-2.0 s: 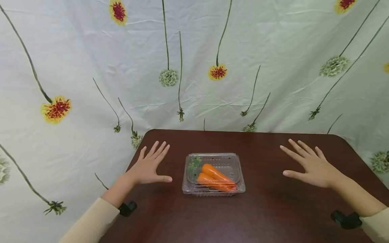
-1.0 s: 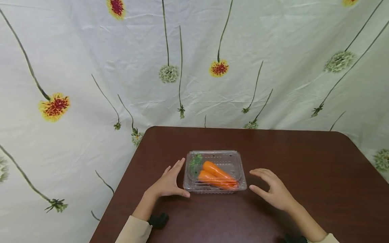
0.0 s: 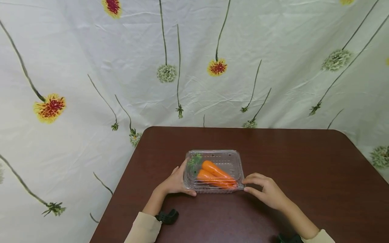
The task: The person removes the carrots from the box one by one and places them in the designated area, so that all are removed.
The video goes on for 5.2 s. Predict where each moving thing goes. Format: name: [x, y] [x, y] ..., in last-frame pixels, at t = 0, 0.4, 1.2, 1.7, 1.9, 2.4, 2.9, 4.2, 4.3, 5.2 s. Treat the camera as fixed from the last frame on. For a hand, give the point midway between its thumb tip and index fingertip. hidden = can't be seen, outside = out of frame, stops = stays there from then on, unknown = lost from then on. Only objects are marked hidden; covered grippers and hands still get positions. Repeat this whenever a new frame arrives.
clear plastic clamshell box: [213, 171] [213, 170] [214, 170] [214, 166] [213, 163] stops
right hand: [235, 186] [235, 186] [238, 168] [237, 144] [237, 137] [234, 133] [232, 139] [230, 145] stops

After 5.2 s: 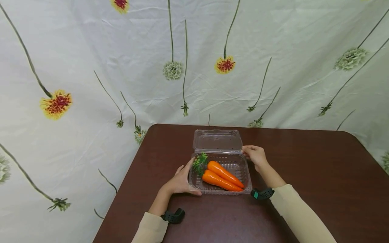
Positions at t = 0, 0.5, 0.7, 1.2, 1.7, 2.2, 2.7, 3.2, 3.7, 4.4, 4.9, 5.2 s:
right hand: [235, 147] [235, 147] [237, 146] [239, 145] [231, 152] [214, 164] [209, 171] [207, 177] [206, 179] [204, 181] [205, 177] [205, 173]

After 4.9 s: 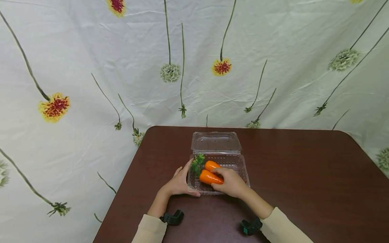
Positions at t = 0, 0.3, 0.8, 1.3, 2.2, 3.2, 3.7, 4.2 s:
orange carrot with green top: [215, 180] [215, 176] [216, 172] [221, 168] [236, 160] [255, 161] [260, 164] [261, 166]
right hand: [203, 178] [204, 174] [206, 170] [211, 165] [229, 153] [249, 155] [253, 157] [254, 159]

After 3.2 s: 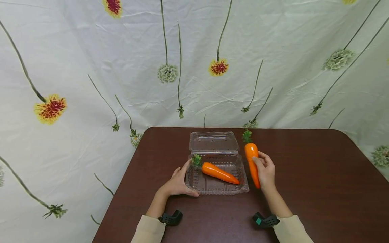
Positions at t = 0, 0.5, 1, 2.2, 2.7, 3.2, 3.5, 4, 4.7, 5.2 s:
orange carrot with green top: [253, 161] [257, 163] [258, 165] [256, 167] [257, 167] stops
right hand: [247, 154] [251, 156] [251, 158] [249, 160] [250, 160] [250, 161] [253, 161] [255, 160] [238, 154] [220, 157]

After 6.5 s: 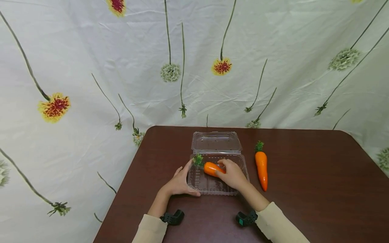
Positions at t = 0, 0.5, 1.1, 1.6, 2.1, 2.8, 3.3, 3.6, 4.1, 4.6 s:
orange carrot with green top: [219, 172] [218, 173] [218, 172] [218, 167] [221, 164] [227, 159] [243, 158] [252, 159] [266, 162] [277, 166]
right hand: [208, 167] [207, 171] [205, 170] [206, 164] [209, 160] [218, 153] [234, 152] [243, 153] [258, 156] [270, 159]

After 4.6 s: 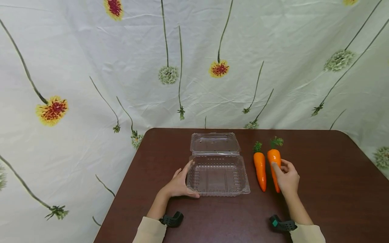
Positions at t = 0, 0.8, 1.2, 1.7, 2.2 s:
orange carrot with green top: [275, 166] [287, 168] stops
right hand: [268, 160] [281, 163] stops

